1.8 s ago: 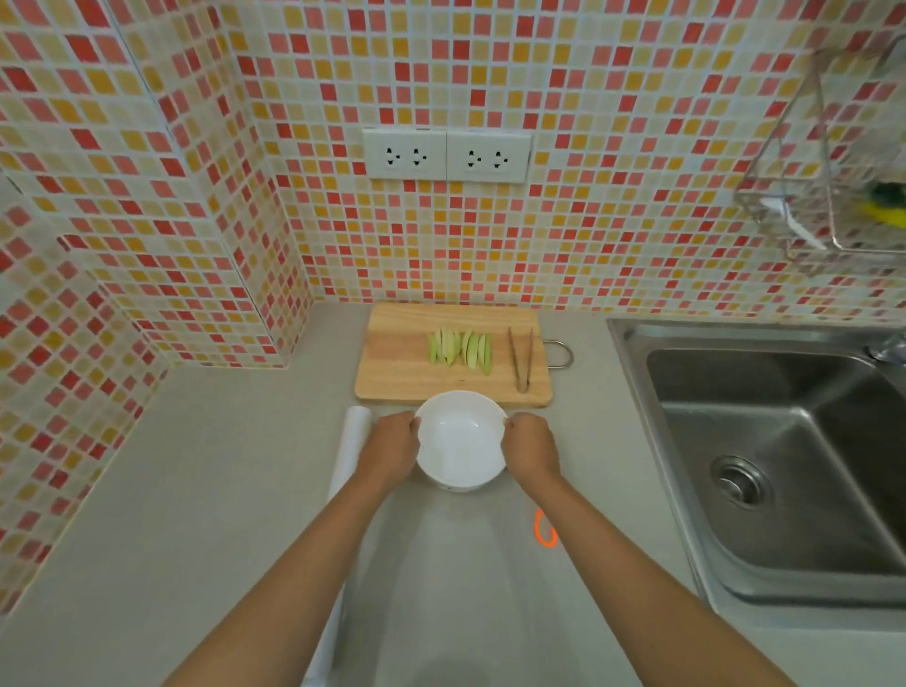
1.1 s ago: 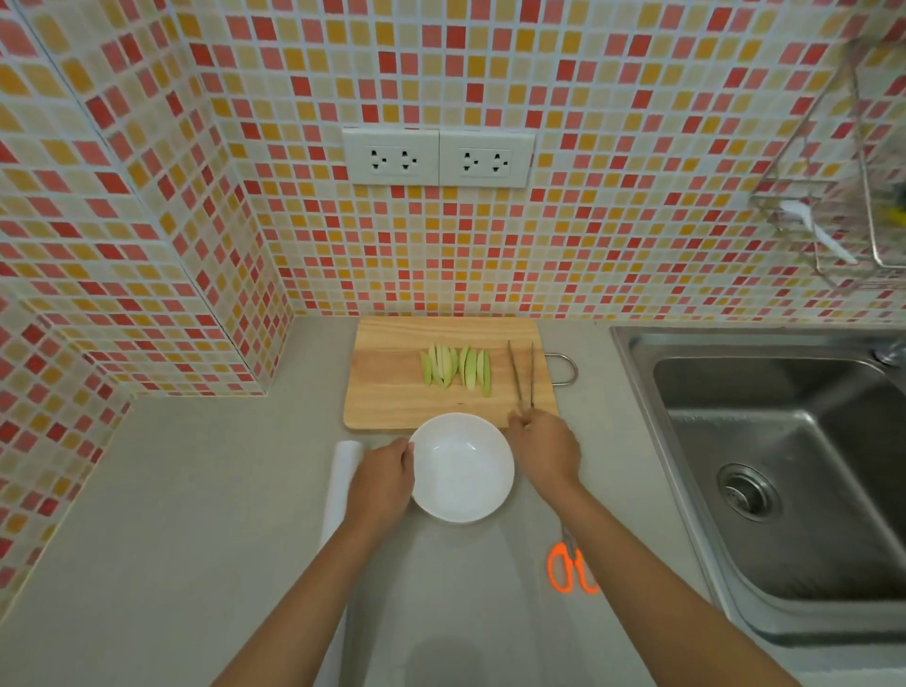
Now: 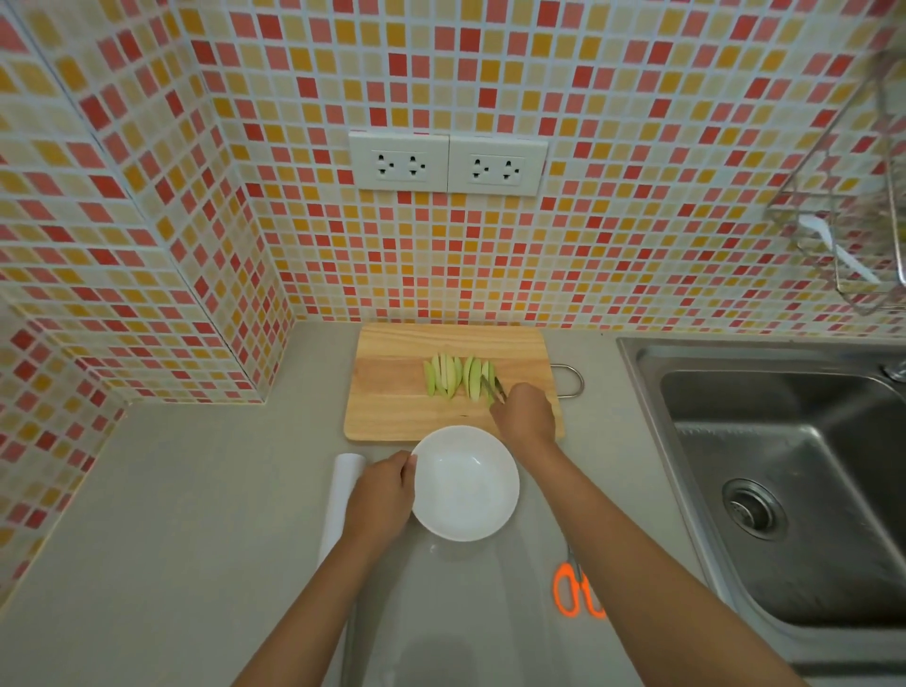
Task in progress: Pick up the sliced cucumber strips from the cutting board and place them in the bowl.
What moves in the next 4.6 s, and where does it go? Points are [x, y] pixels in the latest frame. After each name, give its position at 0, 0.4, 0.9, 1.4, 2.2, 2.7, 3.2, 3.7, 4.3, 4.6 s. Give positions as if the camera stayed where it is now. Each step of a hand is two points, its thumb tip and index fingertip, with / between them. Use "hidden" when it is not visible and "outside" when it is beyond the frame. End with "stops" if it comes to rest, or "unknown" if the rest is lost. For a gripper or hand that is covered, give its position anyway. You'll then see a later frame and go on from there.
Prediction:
metal tongs: [497, 391] [498, 391] [490, 501] [475, 390] [487, 413] [486, 437] [478, 382] [487, 480] [459, 380] [465, 379]
cucumber strip: [490, 377] [488, 376] [474, 479] stops
cucumber strip: [467, 375] [467, 375] [467, 375] [467, 373] [466, 400] [460, 483] [460, 483] [460, 483] hidden hidden
cucumber strip: [476, 378] [476, 378] [476, 378] [476, 378] [476, 378] [476, 378] [473, 373] [470, 455] [450, 489] [450, 489]
right hand: [507, 412]/[508, 418] [509, 409]/[514, 418] [495, 511]/[509, 531] [485, 407]/[489, 414] [499, 432]/[515, 446] [489, 453]/[508, 478] [494, 403]/[490, 410] [495, 496]/[507, 521] [467, 397]/[468, 404] [484, 398]/[477, 403]

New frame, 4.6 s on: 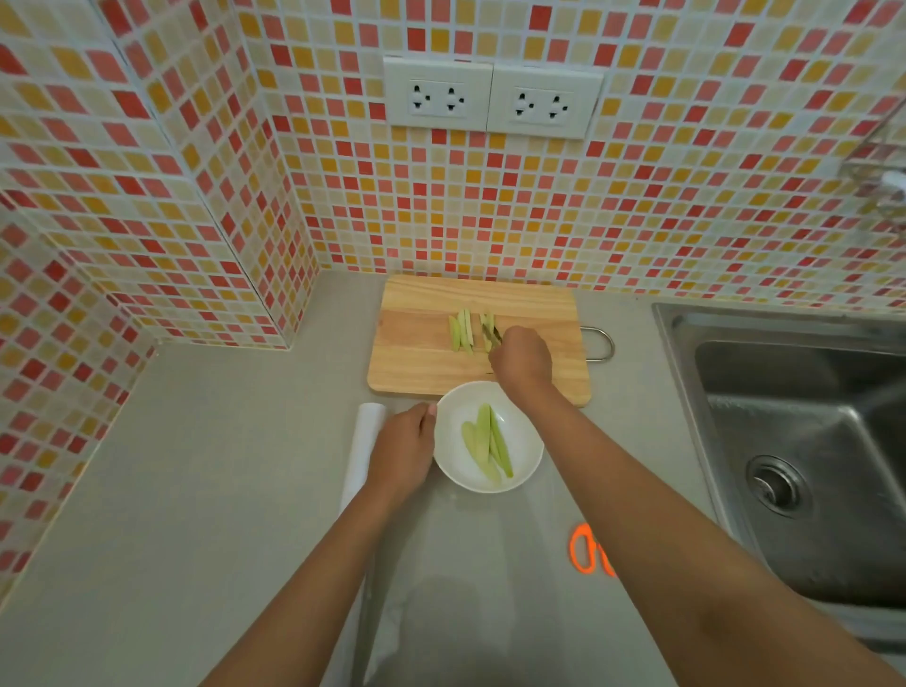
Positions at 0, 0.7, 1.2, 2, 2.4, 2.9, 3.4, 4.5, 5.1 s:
metal tongs: [493, 336] [511, 451] [474, 339] [509, 417] [507, 378] [470, 344] [497, 367] [456, 338] [532, 457]
cucumber strip: [488, 330] [489, 430] [486, 435] [486, 435] [486, 435] [486, 435] [486, 435] hidden hidden
cucumber strip: [469, 329] [469, 329] [466, 325] [484, 394] [507, 444] [507, 444] [507, 444] hidden hidden
cucumber strip: [454, 333] [454, 333] [454, 333] [454, 333] [454, 333] [454, 333] [454, 333] [448, 326] [505, 429]
right hand: [511, 357]/[503, 361] [522, 466]/[536, 490] [485, 355]/[487, 366] [522, 437]/[543, 460] [515, 397]/[531, 422] [482, 360]/[486, 366] [511, 384]/[528, 402] [477, 357]/[467, 362] [537, 472]/[552, 497]

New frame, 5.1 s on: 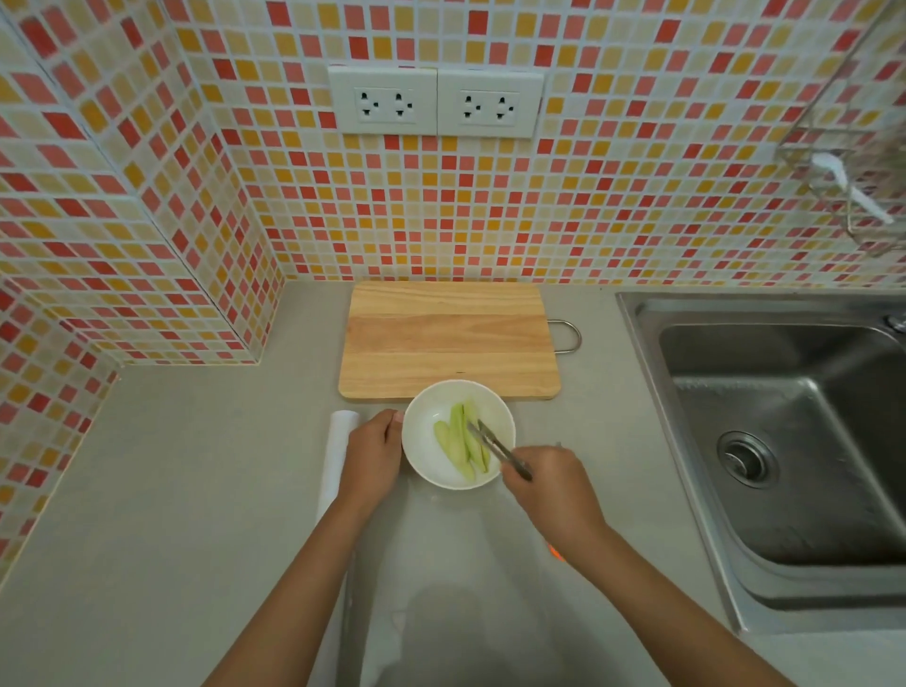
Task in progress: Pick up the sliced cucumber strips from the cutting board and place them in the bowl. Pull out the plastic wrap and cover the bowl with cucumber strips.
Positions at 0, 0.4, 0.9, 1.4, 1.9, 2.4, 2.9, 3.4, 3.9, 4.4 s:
white bowl: [459, 433] [460, 431] [460, 419] [462, 429] [463, 510] [459, 576] [457, 580] [454, 595] stops
metal tongs: [503, 450] [527, 360] [518, 330] [520, 344] stops
plastic wrap roll: [331, 484] [331, 484] [331, 484] [331, 484] [331, 484] [331, 484] [331, 484] [347, 521] [348, 514] [423, 493]
left hand: [396, 413]/[402, 444] [397, 412]/[401, 444] [397, 411]/[404, 439] [403, 414]/[415, 440] [407, 446]/[414, 470] [405, 478]/[414, 506] [405, 478]/[418, 494] [326, 475]/[294, 474] [336, 478]/[331, 498] [414, 452]/[414, 450]
right hand: [509, 464]/[524, 488] [534, 378]/[542, 391] [518, 350]/[531, 352] [510, 402]/[519, 437] [529, 455]/[532, 484] [528, 486]/[526, 518] [526, 487]/[527, 523] [543, 456]/[540, 457] [519, 458]/[513, 462] [437, 392]/[443, 426]

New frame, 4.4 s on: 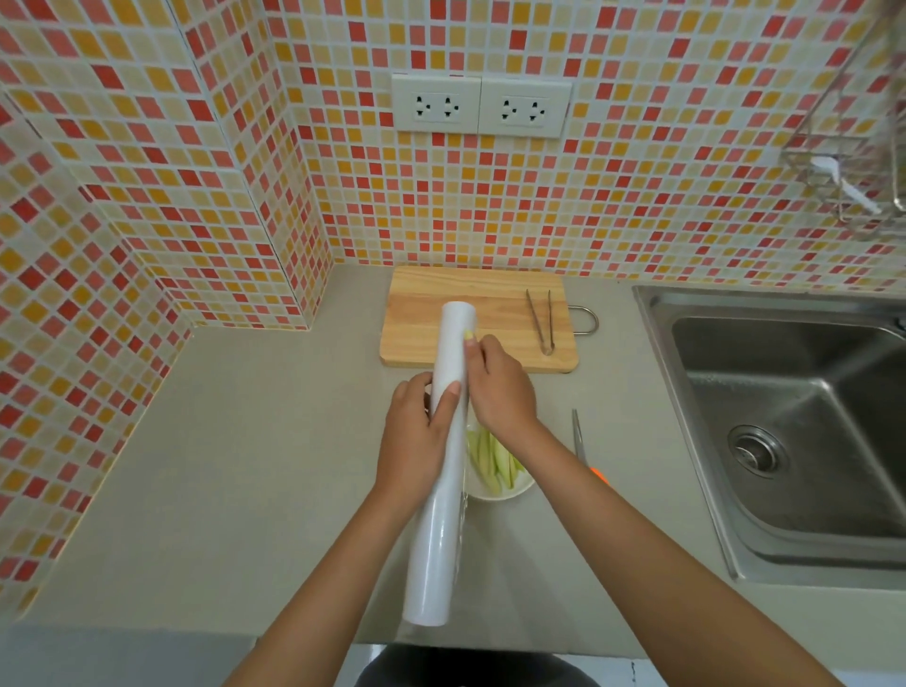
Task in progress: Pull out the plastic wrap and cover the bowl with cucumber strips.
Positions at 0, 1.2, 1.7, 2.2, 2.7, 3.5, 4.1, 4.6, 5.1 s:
plastic wrap roll: [446, 460] [448, 470] [446, 472] [447, 474] [444, 478] [449, 477] [449, 448] [448, 447] [438, 429]
left hand: [452, 383]/[450, 386] [449, 391]/[447, 389] [446, 389]/[445, 385] [448, 387]/[450, 393] [450, 392]/[445, 391] [446, 390]/[451, 387] [438, 363]/[450, 392] [459, 366]/[452, 395] [439, 352]/[435, 384]
right hand: [472, 338]/[475, 369] [485, 378]/[484, 401] [475, 384]/[468, 409] [483, 379]/[483, 402] [485, 379]/[474, 392] [484, 367]/[468, 382] [475, 351]/[470, 384] [483, 351]/[477, 377] [473, 384]/[470, 410]

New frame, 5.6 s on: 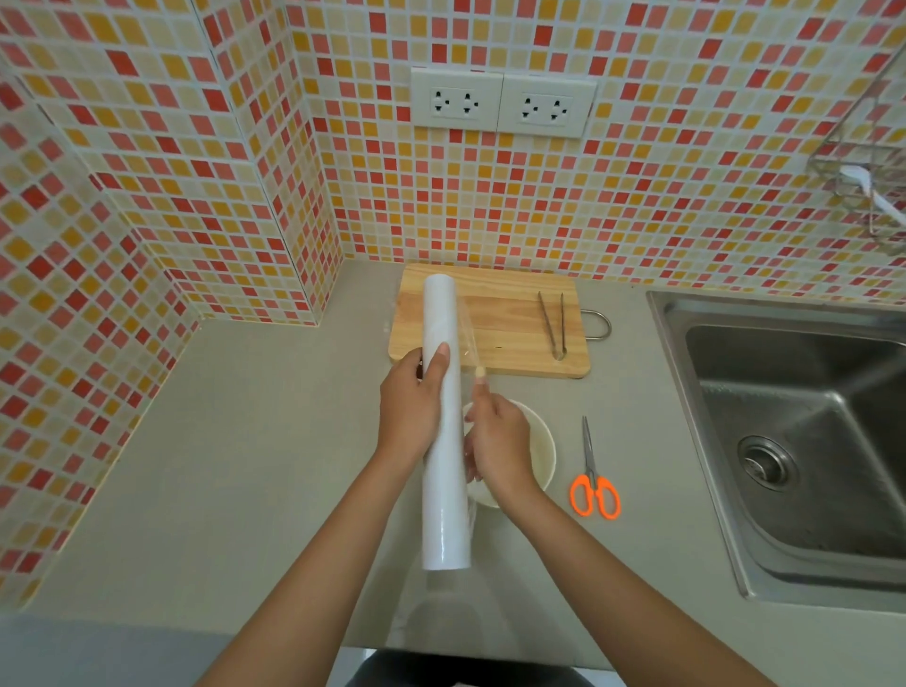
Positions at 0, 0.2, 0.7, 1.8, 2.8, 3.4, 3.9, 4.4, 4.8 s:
plastic wrap roll: [444, 421] [441, 417] [438, 421] [453, 442] [440, 428] [446, 419] [439, 409] [458, 427] [450, 435]
left hand: [444, 347]/[435, 386] [440, 342]/[426, 383] [455, 353]/[443, 374] [468, 373]/[468, 382] [443, 354]/[448, 374] [461, 344]/[460, 367] [437, 340]/[450, 358] [489, 372]/[478, 360] [451, 373]/[467, 398]
right hand: [479, 381]/[470, 423] [475, 395]/[475, 429] [487, 388]/[475, 416] [494, 326]/[495, 351] [490, 326]/[471, 373] [501, 356]/[492, 384] [508, 374]/[491, 392] [515, 392]/[495, 404] [542, 407]/[523, 411]

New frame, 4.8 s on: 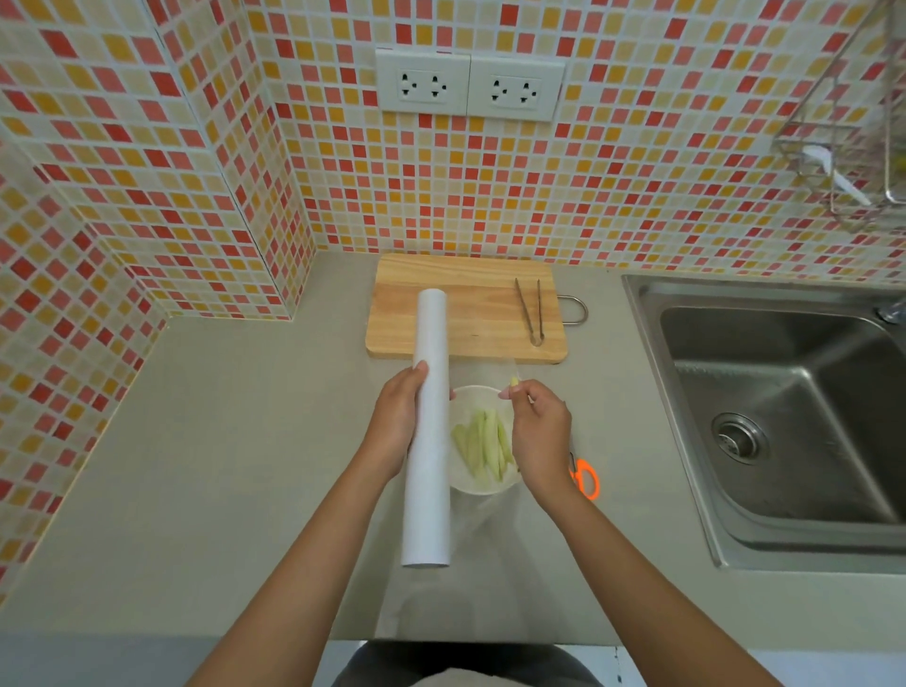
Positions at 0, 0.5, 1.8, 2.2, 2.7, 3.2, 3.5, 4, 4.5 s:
plastic wrap roll: [429, 425] [422, 428] [414, 425] [403, 437] [406, 439] [395, 437] [395, 435] [389, 442] [383, 442]
left hand: [427, 363]/[444, 387] [428, 375]/[438, 389] [441, 389]/[415, 371] [416, 398]/[413, 391] [418, 399]/[417, 387] [422, 393]/[404, 392] [416, 396]/[406, 392] [402, 398]/[399, 395] [397, 404]/[395, 412]
right hand: [520, 392]/[500, 397] [535, 394]/[516, 404] [566, 407]/[548, 412] [554, 415]/[538, 421] [560, 423]/[542, 426] [557, 418]/[539, 421] [561, 418]/[544, 422] [559, 420]/[542, 428] [554, 423]/[541, 433]

